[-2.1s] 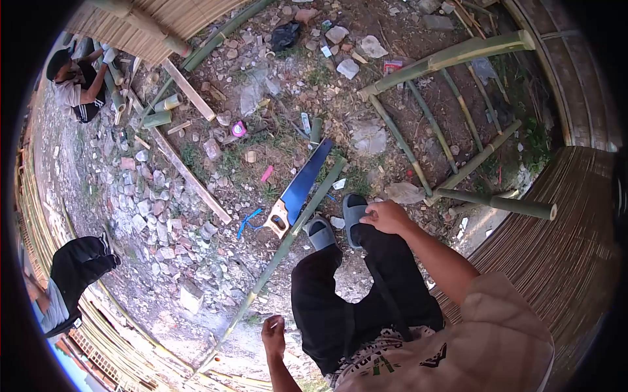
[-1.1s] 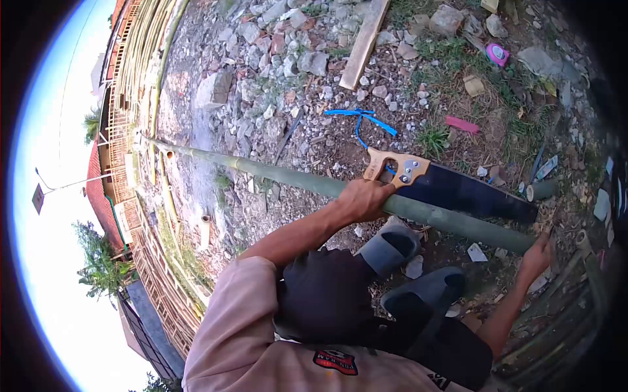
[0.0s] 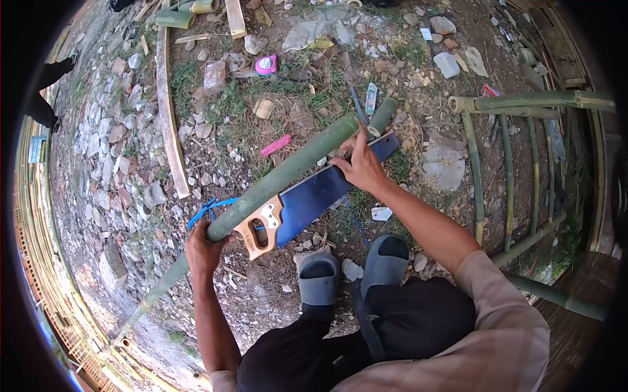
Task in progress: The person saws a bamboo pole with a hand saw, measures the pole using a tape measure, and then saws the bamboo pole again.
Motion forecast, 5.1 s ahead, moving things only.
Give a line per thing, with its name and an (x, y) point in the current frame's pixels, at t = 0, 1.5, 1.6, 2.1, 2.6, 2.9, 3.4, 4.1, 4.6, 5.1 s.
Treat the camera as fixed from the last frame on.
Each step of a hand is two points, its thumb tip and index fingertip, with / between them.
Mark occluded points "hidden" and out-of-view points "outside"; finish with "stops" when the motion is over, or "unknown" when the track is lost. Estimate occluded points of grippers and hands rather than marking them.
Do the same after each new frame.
hand saw with blue blade and wooden handle: (312, 196) (312, 196) (312, 196) (312, 196) (397, 200) (390, 203) (393, 197) (487, 174) (422, 116) (408, 125)
long green bamboo pole: (240, 209) (311, 186) (302, 195) (283, 170) (298, 161) (304, 155) (286, 177) (303, 137) (274, 149) (281, 146)
left hand: (232, 240)/(211, 230) (358, 153)/(335, 128) (349, 164)/(326, 144) (339, 160)/(318, 145) (348, 148)/(328, 129) (352, 144)/(332, 125) (319, 132)/(309, 130) (339, 142)/(327, 123) (347, 143)/(332, 128) (351, 138)/(337, 120)
right hand: (332, 164)/(361, 118) (387, 151)/(406, 144) (395, 169)/(411, 162) (364, 171)/(376, 162) (344, 193)/(355, 178) (325, 221)/(320, 210) (323, 210)/(340, 181) (545, 254)/(533, 219) (478, 155)/(465, 141) (460, 164)/(451, 150)

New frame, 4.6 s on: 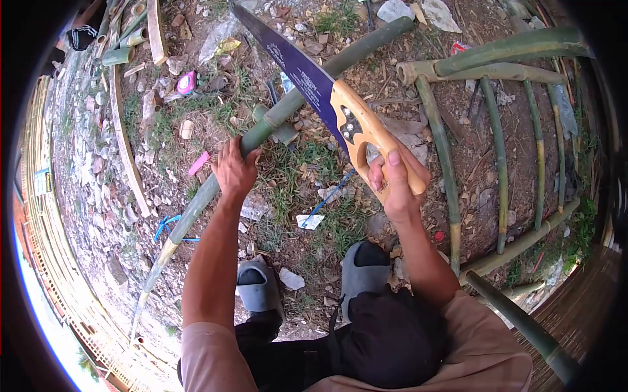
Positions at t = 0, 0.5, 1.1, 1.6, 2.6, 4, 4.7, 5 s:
hand saw with blue blade and wooden handle: (329, 103) (308, 115) (313, 104) (318, 103) (333, 114) (356, 159) (368, 170) (353, 151)
long green bamboo pole: (240, 149) (246, 144) (256, 137) (251, 142) (253, 142) (256, 149) stops
left hand: (257, 151)/(240, 137) (259, 145)/(240, 130) (289, 127)/(258, 124) (285, 103)/(255, 135) (287, 109)/(254, 125) (295, 114)/(263, 143) (262, 112)/(259, 135) (260, 110)/(258, 130)
right hand: (391, 153)/(378, 131) (375, 166)/(368, 145) (378, 181)/(375, 157) (366, 181)/(368, 156) (373, 189)/(372, 165) (415, 229)/(410, 199) (424, 235)/(412, 208) (407, 211)/(398, 187)

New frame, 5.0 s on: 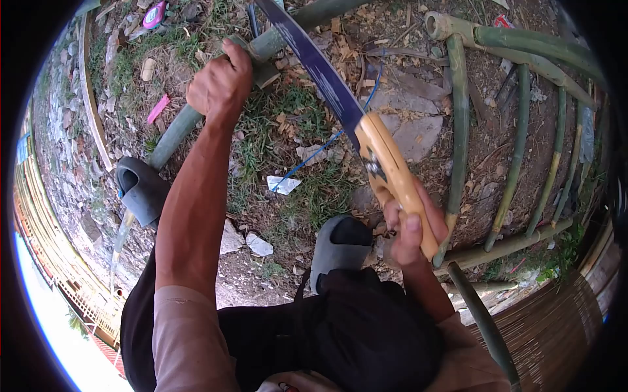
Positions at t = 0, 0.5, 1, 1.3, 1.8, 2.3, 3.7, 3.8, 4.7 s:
hand saw with blue blade and wooden handle: (353, 118) (362, 128) (309, 45) (349, 105) (304, 48) (352, 131) (341, 129) (344, 134) (320, 80)
long green bamboo pole: (216, 91) (215, 90) (216, 87) (214, 91) (211, 92) (212, 89) (206, 87) (205, 85) (212, 77)
left hand: (231, 42)/(228, 67) (228, 44)/(229, 69) (228, 43)/(230, 66) (227, 45)/(231, 70) (225, 45)/(228, 68) (223, 44)/(228, 66) (221, 30)/(220, 66) (220, 33)/(218, 63) (219, 96)/(221, 86)
right hand: (412, 214)/(405, 172) (426, 248)/(417, 204) (366, 109)/(357, 84) (427, 199)/(405, 158) (368, 108)/(358, 79) (423, 241)/(407, 194) (391, 233)/(401, 191) (390, 236)/(402, 195) (386, 180)/(391, 139)

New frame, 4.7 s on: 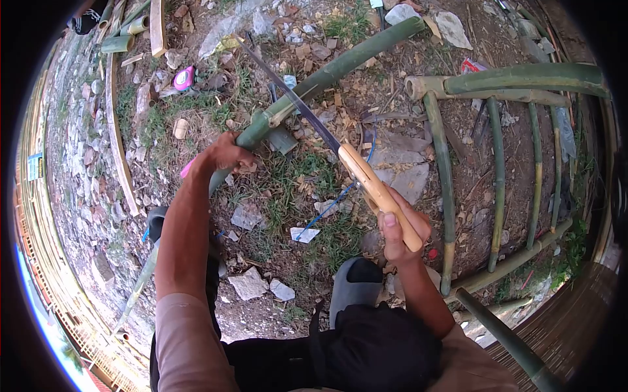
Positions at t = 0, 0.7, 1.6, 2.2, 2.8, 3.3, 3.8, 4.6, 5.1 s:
hand saw with blue blade and wooden handle: (336, 149) (339, 149) (344, 158) (350, 160) (335, 137) (362, 173) (335, 144) (340, 170) (341, 187)
long green bamboo pole: (243, 143) (240, 142) (236, 131) (237, 134) (236, 137) (238, 137) (238, 147) (248, 139) (245, 148)
left hand: (250, 160)/(250, 151) (286, 112)/(248, 121) (274, 93)/(260, 125) (270, 95)/(253, 120) (256, 107)/(244, 93) (247, 96)/(231, 100) (256, 108)/(240, 106) (254, 120)/(240, 119) (242, 123)/(247, 143)
right hand: (386, 212)/(386, 185) (386, 215)/(387, 187) (398, 226)/(396, 192) (413, 235)/(405, 202) (389, 186)/(378, 166) (423, 230)/(407, 205) (385, 193)/(378, 173) (360, 218)/(366, 188) (363, 246)/(370, 215)

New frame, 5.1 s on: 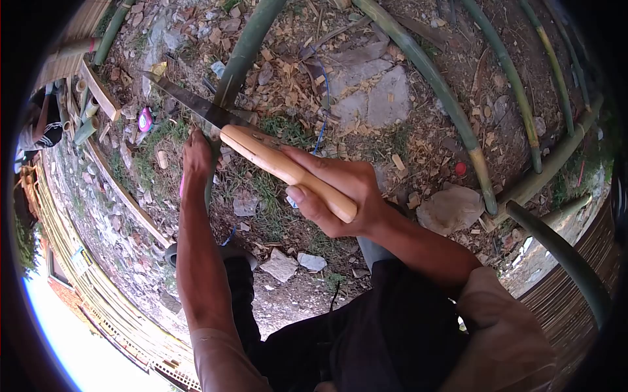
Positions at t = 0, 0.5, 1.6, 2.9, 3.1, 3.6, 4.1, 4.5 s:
hand saw with blue blade and wooden handle: (250, 144) (319, 164) (276, 144) (268, 156) (248, 144) (355, 95) (345, 105) (343, 102)
long green bamboo pole: (211, 147) (214, 146) (215, 145) (211, 146) (212, 145) (210, 168) (207, 208) (221, 184)
left hand: (195, 129)/(212, 140) (209, 127)/(219, 139) (212, 131)/(218, 145) (195, 136)/(191, 131) (202, 137)/(198, 130) (216, 157)/(201, 146) (200, 218)/(178, 190) (237, 180)/(214, 177)
right hand: (313, 198)/(308, 157) (401, 226)/(391, 187) (328, 190)/(321, 155) (343, 219)/(337, 177) (314, 189)/(309, 145) (413, 174)/(412, 136) (396, 188)/(388, 163) (397, 187)/(384, 164)

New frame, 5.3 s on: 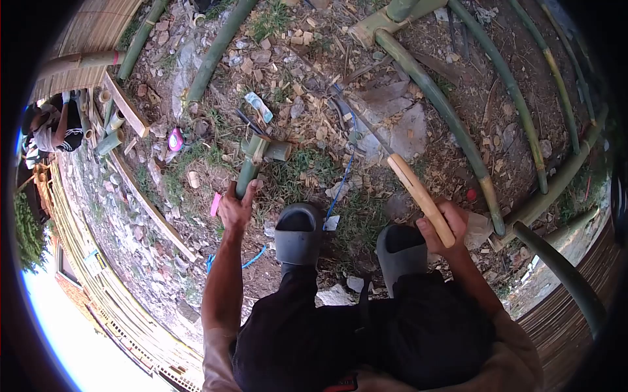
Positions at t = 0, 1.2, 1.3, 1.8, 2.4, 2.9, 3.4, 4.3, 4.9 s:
hand saw with blue blade and wooden handle: (390, 155) (329, 155) (322, 156) (359, 147) (344, 157) (345, 161) (354, 167) (364, 157) (388, 168)
long green bamboo pole: (241, 191) (253, 174) (252, 172) (261, 165) (257, 203) (257, 210) (252, 214) (260, 180) (255, 176)
left hand: (251, 182)/(238, 187) (260, 150)/(250, 160) (264, 152)/(248, 164) (267, 130)/(241, 148) (274, 137)/(253, 157) (281, 135)/(243, 150) (282, 129)/(234, 151) (285, 129)/(242, 153) (260, 134)/(232, 142)
right hand: (418, 218)/(430, 209) (389, 215)/(397, 206) (385, 217)/(398, 211) (414, 195)/(421, 196) (394, 222)/(412, 217) (404, 221)/(418, 218) (418, 223)/(426, 216) (433, 209)/(428, 200) (453, 215)/(448, 210)

